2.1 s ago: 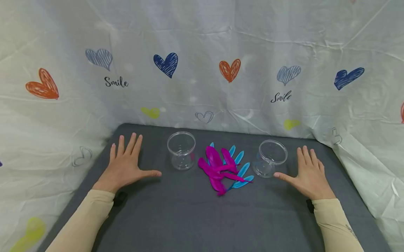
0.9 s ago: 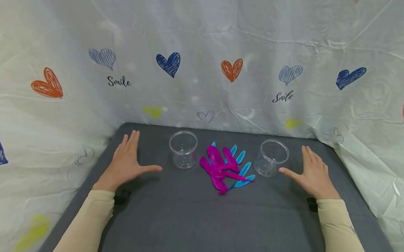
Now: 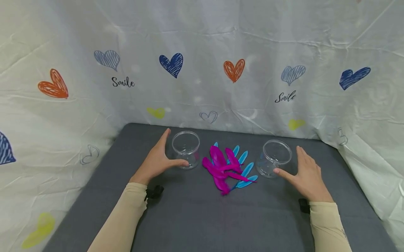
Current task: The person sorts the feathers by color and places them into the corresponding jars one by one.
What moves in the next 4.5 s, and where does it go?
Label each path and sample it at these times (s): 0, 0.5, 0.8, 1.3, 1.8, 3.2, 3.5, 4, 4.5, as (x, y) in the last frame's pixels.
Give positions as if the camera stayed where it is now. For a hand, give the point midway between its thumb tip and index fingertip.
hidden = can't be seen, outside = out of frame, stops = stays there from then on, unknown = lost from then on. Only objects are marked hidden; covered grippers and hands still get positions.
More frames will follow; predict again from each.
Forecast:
magenta feather: (238, 176) (238, 176) (238, 176) (238, 176) (238, 176) (238, 177) (232, 169) (216, 143) (201, 142)
right hand: (273, 156) (277, 152) (264, 148) (228, 151) (233, 169) (239, 179) (234, 170) (219, 144) (203, 139)

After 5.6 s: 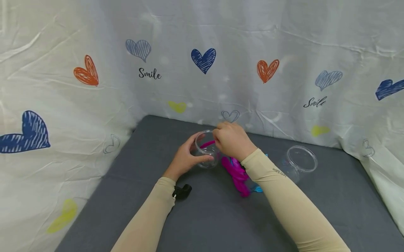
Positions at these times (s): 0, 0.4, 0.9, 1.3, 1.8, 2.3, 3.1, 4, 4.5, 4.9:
magenta feather: (231, 169) (231, 169) (231, 169) (231, 169) (231, 169) (232, 170) (238, 159) (231, 139) (216, 140) (210, 142)
right hand: (206, 139) (207, 139) (229, 153) (235, 172) (234, 177) (236, 175) (236, 166) (225, 145) (210, 146) (203, 145)

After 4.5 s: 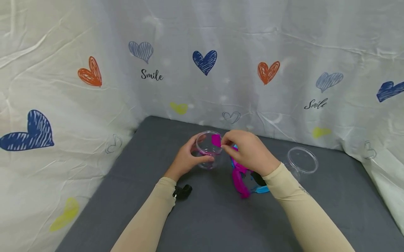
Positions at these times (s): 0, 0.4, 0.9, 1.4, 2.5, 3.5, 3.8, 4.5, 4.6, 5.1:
magenta feather: (217, 141) (211, 143) (210, 146) (209, 151) stops
magenta feather: hidden hidden hidden hidden (249, 167) (249, 167) (250, 166) (249, 164) (249, 163) (244, 154)
right hand: (211, 147) (204, 146) (203, 146) (201, 147) (244, 159) (250, 169) (250, 170) (251, 166) (251, 166) (247, 157)

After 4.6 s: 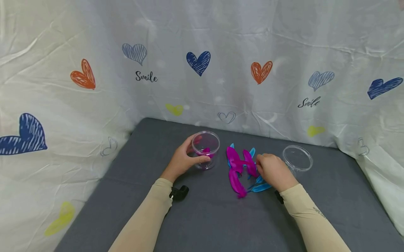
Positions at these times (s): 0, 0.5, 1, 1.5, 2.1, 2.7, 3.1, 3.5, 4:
magenta feather: (244, 162) (240, 154) (229, 144) (214, 143) (207, 147) (202, 150) stops
right hand: (247, 165) (242, 156) (234, 145) (219, 142) (204, 143) (193, 145) (193, 145) (207, 142) (227, 157)

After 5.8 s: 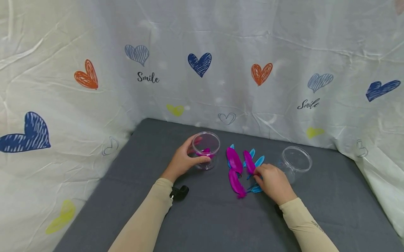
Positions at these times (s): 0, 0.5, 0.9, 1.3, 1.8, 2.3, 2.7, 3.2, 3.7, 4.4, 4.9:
magenta feather: (249, 162) (250, 162) (249, 155) (242, 146) (224, 142) (209, 144) (205, 147) (205, 150) stops
right hand: (241, 175) (246, 170) (247, 161) (240, 149) (224, 146) (208, 144) (201, 145) (197, 147) (198, 147) (200, 146) (219, 151)

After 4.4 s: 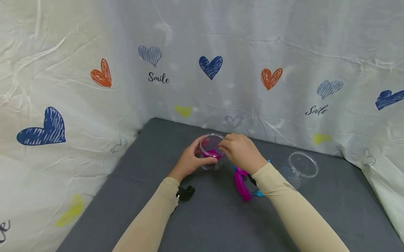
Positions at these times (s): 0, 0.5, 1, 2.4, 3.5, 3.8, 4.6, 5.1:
magenta feather: (242, 163) (242, 163) (242, 163) (242, 162) (248, 160) (249, 150) (233, 143) (218, 148)
right hand: (208, 148) (226, 153) (235, 171) (236, 177) (249, 162) (250, 152) (235, 143) (220, 144)

